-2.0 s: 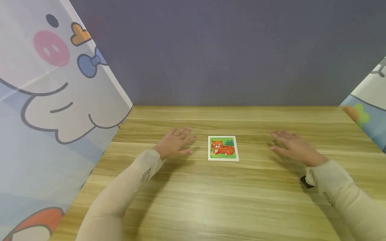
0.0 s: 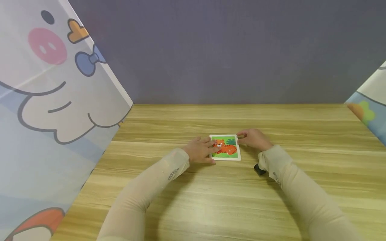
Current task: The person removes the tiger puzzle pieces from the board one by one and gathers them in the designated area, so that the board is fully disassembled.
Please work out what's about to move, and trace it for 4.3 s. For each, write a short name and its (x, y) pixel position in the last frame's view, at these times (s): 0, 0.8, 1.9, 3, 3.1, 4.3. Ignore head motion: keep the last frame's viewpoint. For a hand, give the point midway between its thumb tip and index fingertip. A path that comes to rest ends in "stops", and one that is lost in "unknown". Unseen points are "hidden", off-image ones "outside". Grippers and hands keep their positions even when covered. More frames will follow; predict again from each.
right hand: (239, 139) (234, 144) (231, 147) (230, 144) stops

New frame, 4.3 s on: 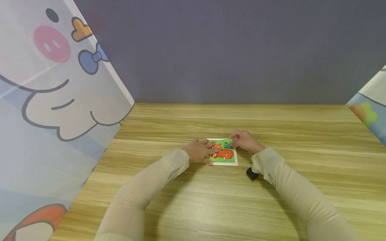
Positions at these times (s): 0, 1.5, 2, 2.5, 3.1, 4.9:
green puzzle piece with teal leaves: (228, 144) (238, 139) (251, 138) (263, 137) (269, 138) (272, 145)
right hand: (231, 143) (243, 136) (256, 136) (269, 134) (275, 136) (280, 142)

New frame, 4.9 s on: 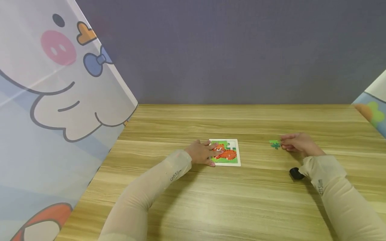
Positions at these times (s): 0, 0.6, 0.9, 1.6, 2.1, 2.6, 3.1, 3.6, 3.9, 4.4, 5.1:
orange puzzle piece with teal edge: (232, 153) (232, 153) (232, 153) (232, 153) (232, 153) (232, 153) (231, 151) (230, 151) (230, 150) (235, 149) (245, 151)
right hand: (282, 141) (268, 142) (257, 144) (238, 149) (235, 152) (237, 152) (237, 152) (236, 149) (236, 148) (241, 147) (249, 148)

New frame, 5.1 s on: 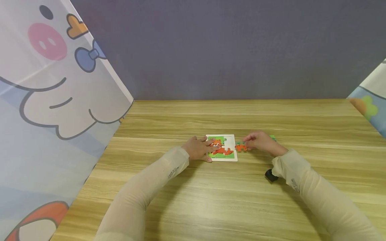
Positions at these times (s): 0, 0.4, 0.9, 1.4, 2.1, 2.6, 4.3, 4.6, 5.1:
orange puzzle piece with teal edge: (242, 147) (248, 148) (257, 147) (266, 148) (274, 150) (275, 150) hidden (274, 153) (274, 153)
right hand: (246, 144) (252, 144) (263, 142) (272, 143) (280, 145) (283, 146) unknown

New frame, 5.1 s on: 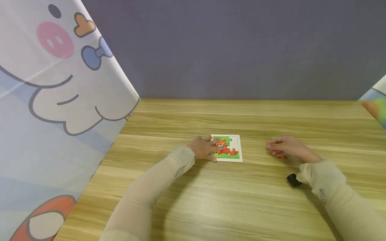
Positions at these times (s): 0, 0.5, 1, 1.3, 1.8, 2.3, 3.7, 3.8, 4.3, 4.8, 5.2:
orange and green corner puzzle piece: (235, 155) (235, 155) (235, 155) (235, 155) (235, 155) (235, 155) (235, 151) (236, 150) (239, 150) (246, 150) (254, 151)
right hand: (270, 147) (257, 142) (247, 144) (242, 146) (238, 149) (237, 151) (239, 148) (240, 147) (243, 147) (250, 148) (258, 147)

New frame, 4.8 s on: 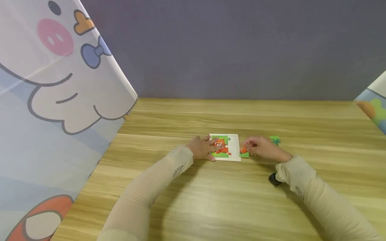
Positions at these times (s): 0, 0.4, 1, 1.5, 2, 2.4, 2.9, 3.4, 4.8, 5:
orange and green corner puzzle piece: (244, 153) (253, 153) (262, 156) (267, 157) (274, 159) (278, 162) (283, 165) (286, 168) stops
right hand: (248, 150) (257, 150) (267, 152) (272, 153) (278, 156) (283, 159) (288, 162) (294, 163) (292, 165) (288, 163)

